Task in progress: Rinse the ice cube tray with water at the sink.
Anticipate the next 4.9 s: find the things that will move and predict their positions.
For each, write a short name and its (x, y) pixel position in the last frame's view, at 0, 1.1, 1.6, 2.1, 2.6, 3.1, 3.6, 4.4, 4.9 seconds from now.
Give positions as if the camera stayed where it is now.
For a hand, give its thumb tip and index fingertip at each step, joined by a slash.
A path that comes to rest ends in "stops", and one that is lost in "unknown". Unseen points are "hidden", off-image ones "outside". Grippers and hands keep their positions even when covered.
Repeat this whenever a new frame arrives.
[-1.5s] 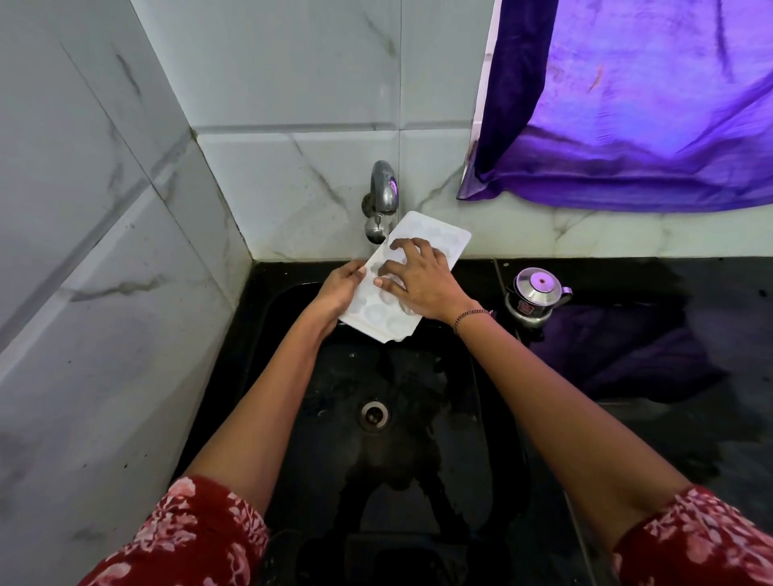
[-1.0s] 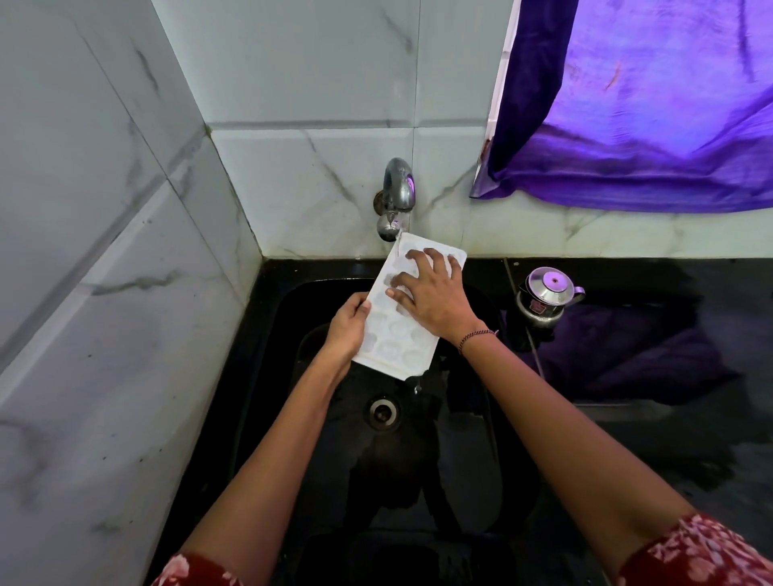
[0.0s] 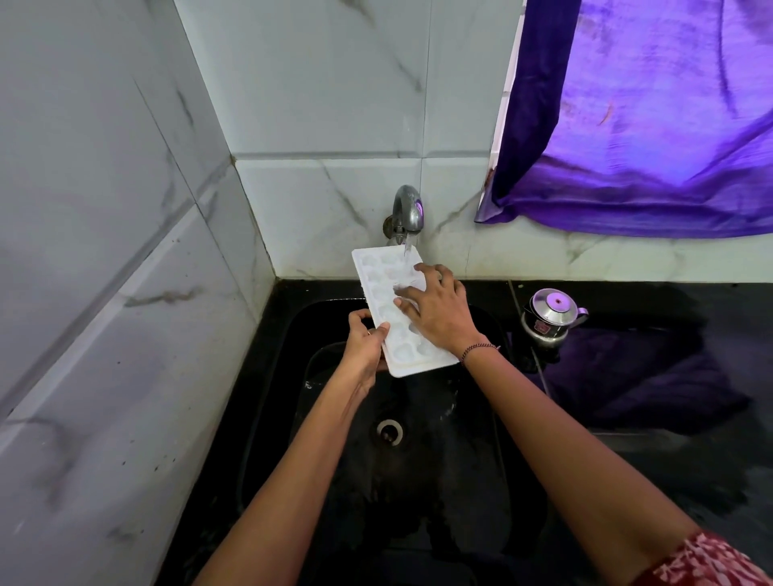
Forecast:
white ice cube tray: (403, 308) (395, 296) (389, 299) (387, 307) (385, 320) (400, 331) (402, 326) (411, 317) (411, 325)
left hand: (385, 322)/(375, 313) (379, 311)/(367, 303) (379, 322)/(364, 309) (370, 341)/(366, 321) (361, 336)/(352, 328) (372, 346)/(365, 339) (372, 341)/(367, 334) (381, 328)/(377, 320) (378, 334)/(375, 326)
right hand: (398, 300)/(401, 290) (402, 284)/(408, 276) (386, 312)/(393, 275) (402, 339)/(395, 317) (418, 296)/(407, 285) (411, 299)/(413, 292) (405, 303)/(417, 287) (403, 292)/(408, 283) (403, 297)/(411, 291)

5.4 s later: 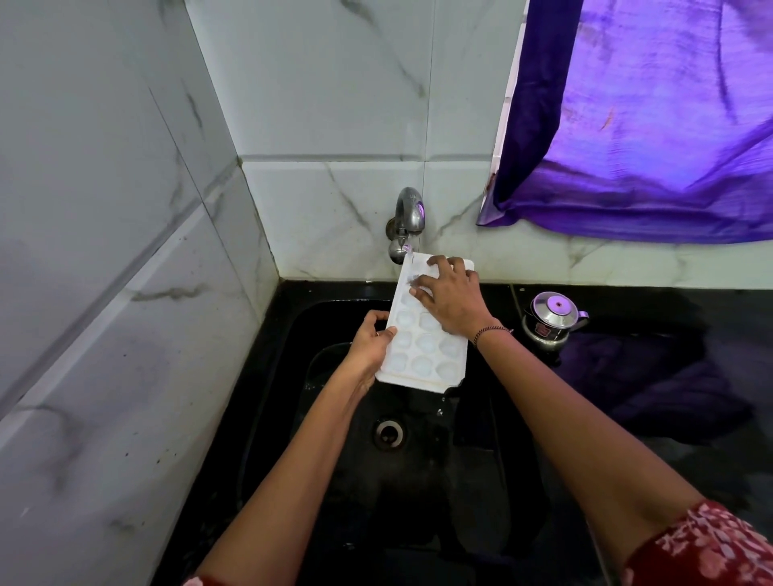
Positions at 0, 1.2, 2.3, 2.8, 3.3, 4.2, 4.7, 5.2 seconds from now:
white ice cube tray: (430, 320) (427, 361) (412, 358) (409, 357) (403, 349) (411, 306) (405, 327) (407, 340)
left hand: (394, 326)/(395, 320) (388, 365)/(388, 358) (377, 367)/(377, 362) (375, 365)/(373, 359) (371, 362)/(369, 354) (388, 332)/(383, 314) (383, 316)/(388, 316) (409, 283)/(413, 285)
right hand: (415, 288)/(417, 281) (403, 308)/(409, 304) (405, 310)/(410, 307) (405, 311)/(408, 302) (414, 307)/(418, 289) (427, 382)/(396, 337) (417, 345)/(412, 310) (420, 312)/(431, 291)

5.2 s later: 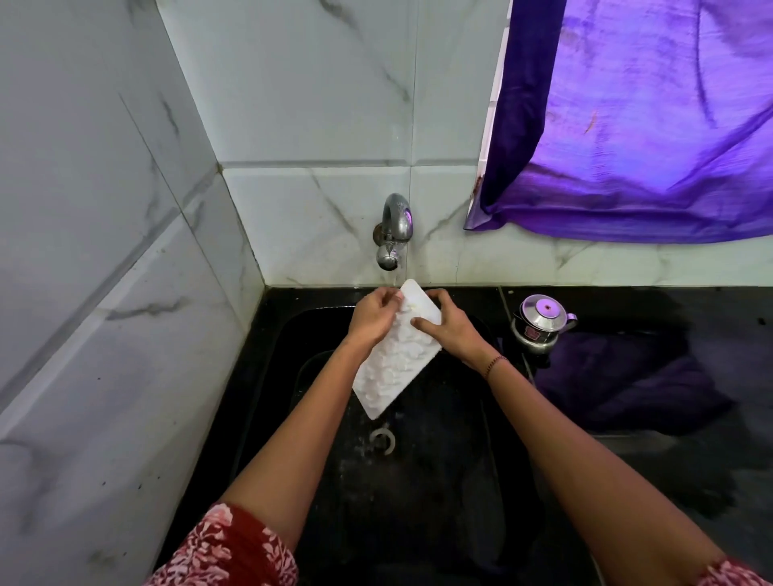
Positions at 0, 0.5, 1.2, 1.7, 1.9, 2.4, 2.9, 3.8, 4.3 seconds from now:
white ice cube tray: (397, 349) (381, 324) (391, 315) (396, 303) (405, 314) (403, 315) (400, 314) (372, 329) (363, 310)
left hand: (398, 291)/(402, 293) (329, 360)/(319, 349) (364, 366)/(363, 350) (378, 360)/(372, 340) (385, 361)/(379, 342) (385, 362)/(377, 344) (380, 365)/(372, 349) (362, 385)/(354, 369) (364, 368)/(356, 355)
right hand: (411, 320)/(421, 298) (409, 283)/(411, 273) (386, 292)/(414, 255) (376, 356)/(375, 341) (382, 347)/(391, 342) (395, 327)/(399, 320) (397, 296)/(407, 287) (391, 295)/(393, 278) (368, 373)/(372, 335)

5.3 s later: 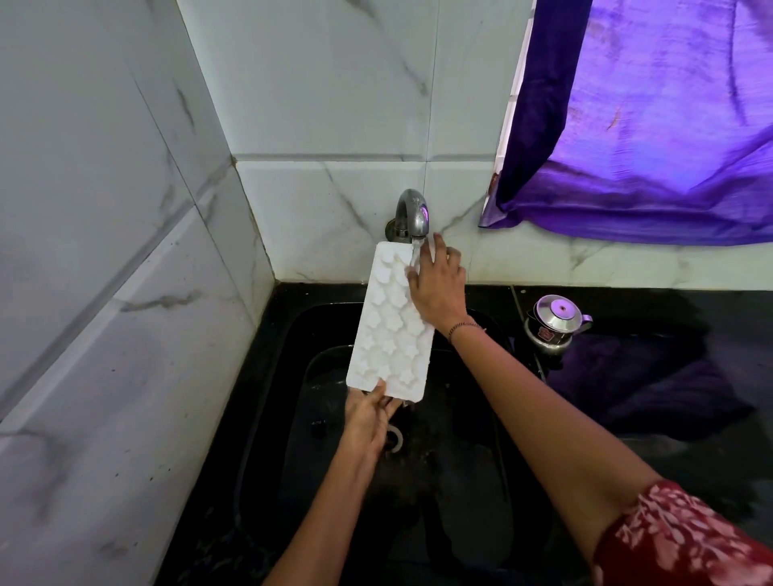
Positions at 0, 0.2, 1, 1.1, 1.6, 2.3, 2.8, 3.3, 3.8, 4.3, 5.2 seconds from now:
white ice cube tray: (396, 320) (395, 328) (406, 337) (407, 330) (429, 302) (411, 307) (353, 325) (365, 340) (376, 357) (390, 351) (477, 393)
left hand: (385, 381)/(378, 363) (377, 388)/(367, 367) (325, 335)/(353, 336) (331, 332)/(358, 332) (357, 312)/(375, 309) (341, 315)/(364, 312) (286, 331)/(303, 324) (297, 349)/(314, 341) (304, 350)/(321, 345) (335, 362)/(333, 339) (397, 390)/(396, 382)
right hand: (409, 265)/(426, 239) (418, 252)/(432, 256) (469, 311)/(471, 296) (472, 302)/(471, 285) (377, 334)/(379, 297) (352, 357)/(349, 316) (404, 249)/(411, 252) (401, 244)/(396, 252) (421, 329)/(424, 323) (453, 353)/(462, 344) (554, 395)/(549, 385)

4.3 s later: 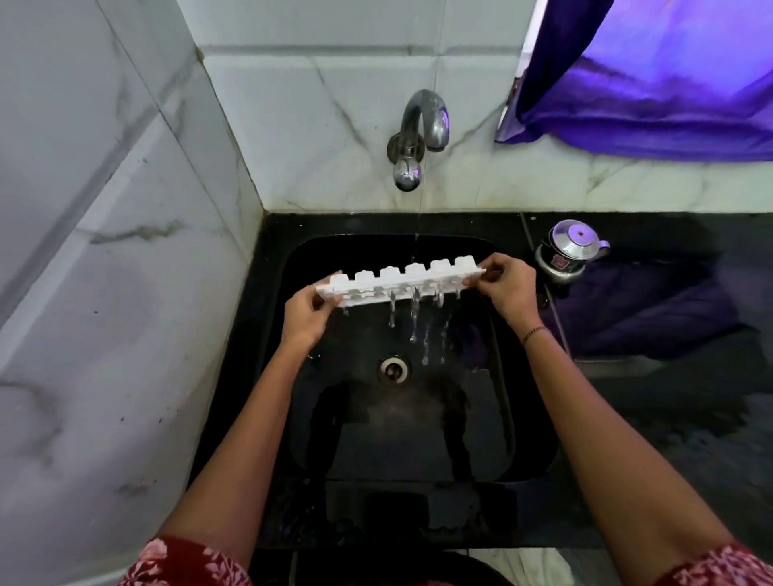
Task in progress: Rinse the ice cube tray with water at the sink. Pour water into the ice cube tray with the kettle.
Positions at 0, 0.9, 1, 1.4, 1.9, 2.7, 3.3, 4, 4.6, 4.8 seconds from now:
white ice cube tray: (400, 283) (490, 324) (523, 333) (614, 339) (626, 343) stops
small steel kettle: (568, 250) (568, 250) (568, 250) (568, 250) (568, 250) (570, 251) (580, 249) (633, 286) (629, 297) (627, 296)
left hand: (340, 296)/(337, 272) (407, 323)/(405, 315) (437, 334)/(434, 326) (526, 336)/(525, 333) (548, 340)/(547, 338) (551, 239)/(540, 243) (560, 236)/(564, 236) (551, 318)/(543, 304) (573, 329)/(549, 306) (565, 331)/(547, 305)
right hand: (466, 284)/(476, 274) (569, 324)/(564, 313) (599, 332)/(592, 321) (705, 332)/(683, 326) (695, 346)/(686, 332) (611, 231)/(601, 254) (596, 233)/(613, 249) (655, 263)/(680, 285) (643, 271)/(677, 294) (641, 268)/(670, 290)

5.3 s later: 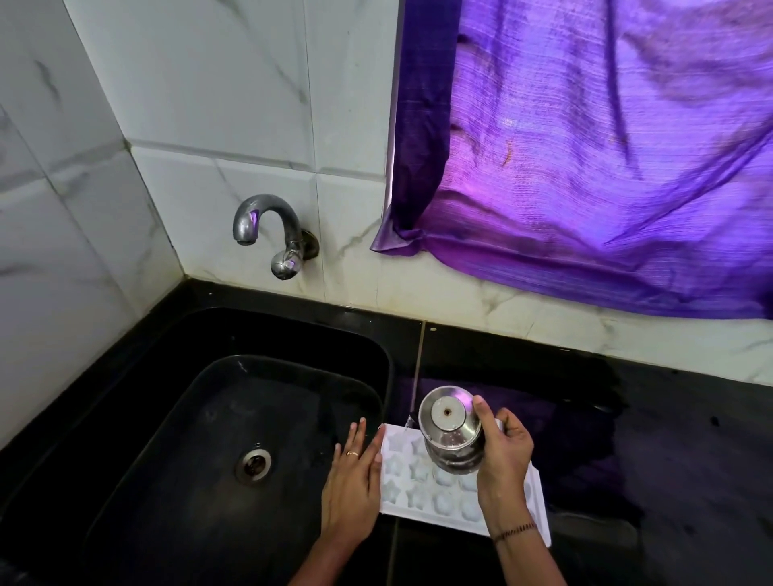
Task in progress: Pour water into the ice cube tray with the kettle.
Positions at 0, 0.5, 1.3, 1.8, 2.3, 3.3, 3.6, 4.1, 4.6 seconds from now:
small steel kettle: (453, 428) (477, 437) (480, 442) (491, 445) (507, 453) (523, 452) (533, 457) (537, 458) (551, 463)
right hand: (475, 401)/(494, 432) (501, 407)/(524, 442) (502, 409)/(527, 445) (518, 413)/(543, 451) (527, 418)/(555, 457) (549, 422)/(575, 461) (558, 423)/(586, 464) (560, 424)/(589, 465) (581, 431)/(605, 470)

